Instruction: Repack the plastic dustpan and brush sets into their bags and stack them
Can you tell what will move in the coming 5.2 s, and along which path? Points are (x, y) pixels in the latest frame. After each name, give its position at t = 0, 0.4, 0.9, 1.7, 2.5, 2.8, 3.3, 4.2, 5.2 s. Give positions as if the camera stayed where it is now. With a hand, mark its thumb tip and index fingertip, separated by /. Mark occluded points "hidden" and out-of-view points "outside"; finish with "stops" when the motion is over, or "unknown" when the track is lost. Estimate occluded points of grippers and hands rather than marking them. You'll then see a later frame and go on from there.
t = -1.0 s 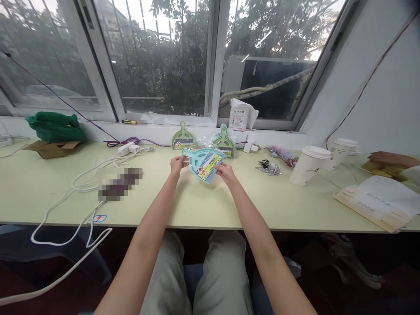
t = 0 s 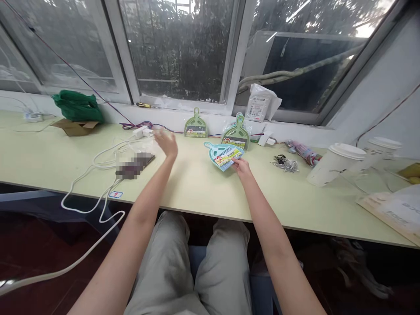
light blue dustpan: (223, 156) (214, 153) (208, 157) (197, 162) (226, 173) (226, 173) (228, 164) (200, 154) (211, 153)
light blue hand brush: (221, 154) (212, 152) (215, 160) (235, 175) (227, 173) (227, 173) (222, 166) (199, 152) (210, 151)
yellow printed label card: (228, 157) (230, 158) (259, 165) (259, 165) (259, 165) (259, 165) (259, 165) (219, 166) (217, 159)
left hand: (173, 133)/(162, 128) (204, 150)/(205, 148) unknown
right hand: (231, 159)/(233, 154) (234, 158)/(234, 158) (227, 153)/(226, 155) (236, 162)/(237, 163) (220, 166)/(222, 165) (218, 165)/(218, 165) (222, 157)/(223, 156) (221, 167)/(220, 164) (215, 161)/(223, 148)

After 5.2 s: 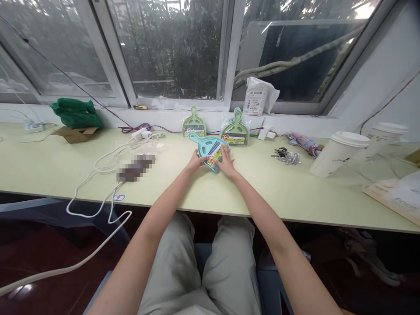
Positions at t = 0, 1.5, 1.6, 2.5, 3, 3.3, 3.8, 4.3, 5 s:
light blue dustpan: (211, 151) (219, 152) (216, 153) (214, 156) (220, 146) (221, 144) (221, 143) (221, 141) (222, 139)
light blue hand brush: (209, 149) (217, 150) (214, 151) (212, 155) (218, 143) (218, 141) (219, 140) (219, 139) (221, 136)
yellow printed label card: (216, 157) (226, 153) (223, 153) (221, 156) (226, 148) (228, 146) stops
clear plastic bag: (154, 145) (169, 159) (161, 158) (190, 149) (198, 136) (200, 136) (212, 135) (218, 135) (221, 135)
left hand: (210, 159)/(205, 150) (169, 150)/(171, 150) (182, 156)/(180, 156) (185, 151)/(186, 153) (207, 144)/(205, 139) (199, 143)/(197, 143) (213, 148)/(216, 148) (219, 154)/(215, 148) (217, 150)/(198, 138)
right hand: (215, 159)/(222, 145) (227, 156)/(229, 152) (225, 156)/(227, 152) (223, 158)/(224, 154) (224, 153)/(225, 150) (226, 151)/(227, 148) (224, 150)/(227, 148) (225, 150)/(228, 147) (227, 148)/(228, 146)

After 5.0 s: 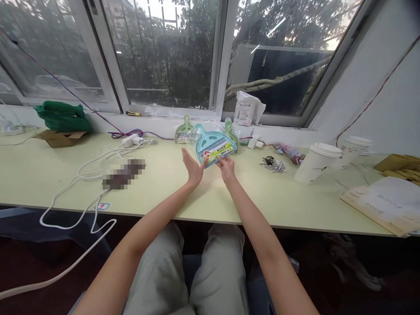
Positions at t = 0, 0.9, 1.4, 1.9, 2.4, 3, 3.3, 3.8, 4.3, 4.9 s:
light blue dustpan: (213, 147) (212, 149) (199, 155) (200, 156) (199, 158) (211, 150) (211, 149) (213, 150) (200, 154) (199, 164)
light blue hand brush: (212, 144) (210, 146) (198, 152) (198, 152) (197, 155) (209, 147) (209, 146) (211, 147) (198, 151) (199, 161)
yellow printed label card: (217, 153) (216, 152) (209, 155) (210, 155) (205, 156) (215, 152) (214, 154) (215, 155) (202, 159) (199, 166)
clear plastic bag: (210, 144) (208, 143) (196, 150) (196, 154) (196, 159) (209, 149) (210, 150) (213, 151) (200, 157) (199, 165)
left hand: (208, 157)/(190, 146) (205, 160)/(206, 161) (204, 160)/(206, 152) (202, 161)/(206, 150) (201, 163)/(201, 151) (207, 159)/(206, 150) (203, 153)/(199, 149) (208, 158)/(205, 154) (194, 155)/(191, 153) (192, 163)/(195, 162)
right hand: (217, 156)/(219, 154) (214, 158)/(215, 156) (204, 162)/(206, 160) (204, 162)/(206, 161) (203, 163)/(205, 162) (215, 158)/(216, 157) (216, 157)/(217, 156) (215, 159)/(217, 159) (220, 167)/(215, 156) (212, 166)/(208, 166)

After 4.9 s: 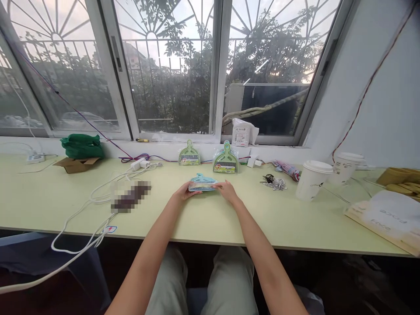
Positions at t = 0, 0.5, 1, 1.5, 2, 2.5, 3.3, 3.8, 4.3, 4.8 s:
light blue dustpan: (202, 184) (208, 181) (216, 178) (222, 170) (226, 159) stops
light blue hand brush: (202, 181) (208, 178) (216, 175) (222, 168) (226, 157) stops
yellow printed label card: (203, 186) (209, 185) (215, 183) (221, 177) (226, 167) stops
clear plastic bag: (202, 186) (208, 182) (216, 179) (222, 171) (226, 160) stops
light green dustpan: (189, 156) (189, 156) (189, 156) (189, 156) (189, 156) (189, 156) (189, 160) (188, 169) (199, 169) (201, 174)
green hand brush with grey bristles: (189, 154) (189, 154) (189, 154) (189, 154) (189, 154) (189, 154) (189, 159) (189, 167) (197, 168) (199, 173)
yellow printed label card: (189, 162) (189, 162) (189, 162) (189, 162) (189, 162) (189, 162) (189, 166) (188, 172) (201, 176) (206, 181)
clear plastic bag: (189, 156) (189, 156) (189, 156) (189, 156) (189, 156) (189, 156) (188, 160) (188, 169) (198, 171) (201, 177)
left hand: (196, 183)/(198, 183) (202, 186)/(204, 182) (208, 186)/(199, 172) (210, 179)/(209, 177) (217, 168)/(214, 164) (219, 171)/(212, 163) (181, 163)/(177, 161) (182, 161)/(182, 162) unknown
right hand: (214, 185)/(211, 186) (219, 182)/(218, 178) (227, 178)/(227, 179) (233, 176)/(234, 175) (235, 166)/(238, 158) (236, 168)/(241, 158) (201, 191)/(198, 188) (202, 187)/(199, 180) (204, 178)/(203, 183) (208, 180)/(211, 182)

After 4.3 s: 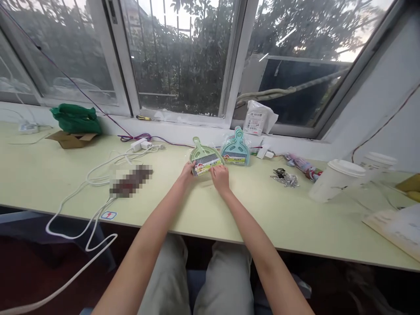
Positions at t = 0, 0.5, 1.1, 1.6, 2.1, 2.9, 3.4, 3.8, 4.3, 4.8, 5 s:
light green dustpan: (205, 157) (207, 163) (214, 173) (233, 167) (208, 171) (218, 182) (207, 167) (200, 179) (198, 177) (203, 178) (221, 183)
green hand brush with grey bristles: (204, 156) (206, 161) (212, 172) (231, 165) (207, 170) (214, 180) (221, 176) (232, 190) (234, 191) (239, 189) (222, 180)
yellow printed label card: (207, 165) (212, 171) (218, 174) (234, 169) (217, 177) (278, 181) stops
clear plastic bag: (205, 159) (207, 166) (206, 174) (161, 156) (167, 153) stops
right hand: (211, 168)/(209, 173) (214, 170)/(217, 172) (222, 174)/(225, 170) (236, 171)/(239, 171) (221, 174)/(223, 175) (222, 170)/(220, 173) (233, 164)/(228, 169) (239, 173)/(238, 176) (235, 182)/(238, 180) (234, 179)/(235, 174) (226, 180)/(225, 175)

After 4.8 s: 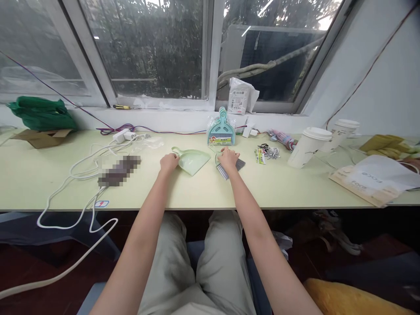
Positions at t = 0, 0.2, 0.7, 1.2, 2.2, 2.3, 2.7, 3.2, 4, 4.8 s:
light green dustpan: (192, 161) (209, 164) (213, 167) (212, 166) (188, 154) stops
green hand brush with grey bristles: (226, 166) (210, 160) (212, 165) (212, 163) (189, 153) stops
left hand: (178, 158)/(178, 162) (198, 162)/(196, 167) (198, 164)/(202, 164) (200, 166)/(203, 165) (204, 145)/(210, 146) (215, 146)/(221, 148) (249, 151)/(255, 153) (269, 143)/(269, 143) stops
right hand: (221, 158)/(221, 152) (213, 159)/(212, 155) (206, 163)/(204, 159) (205, 163)/(203, 160) (268, 154)/(264, 154) (268, 154)/(264, 154) (269, 149)/(267, 150) (269, 143)/(267, 145) (267, 144)/(266, 145) (265, 145)/(265, 146)

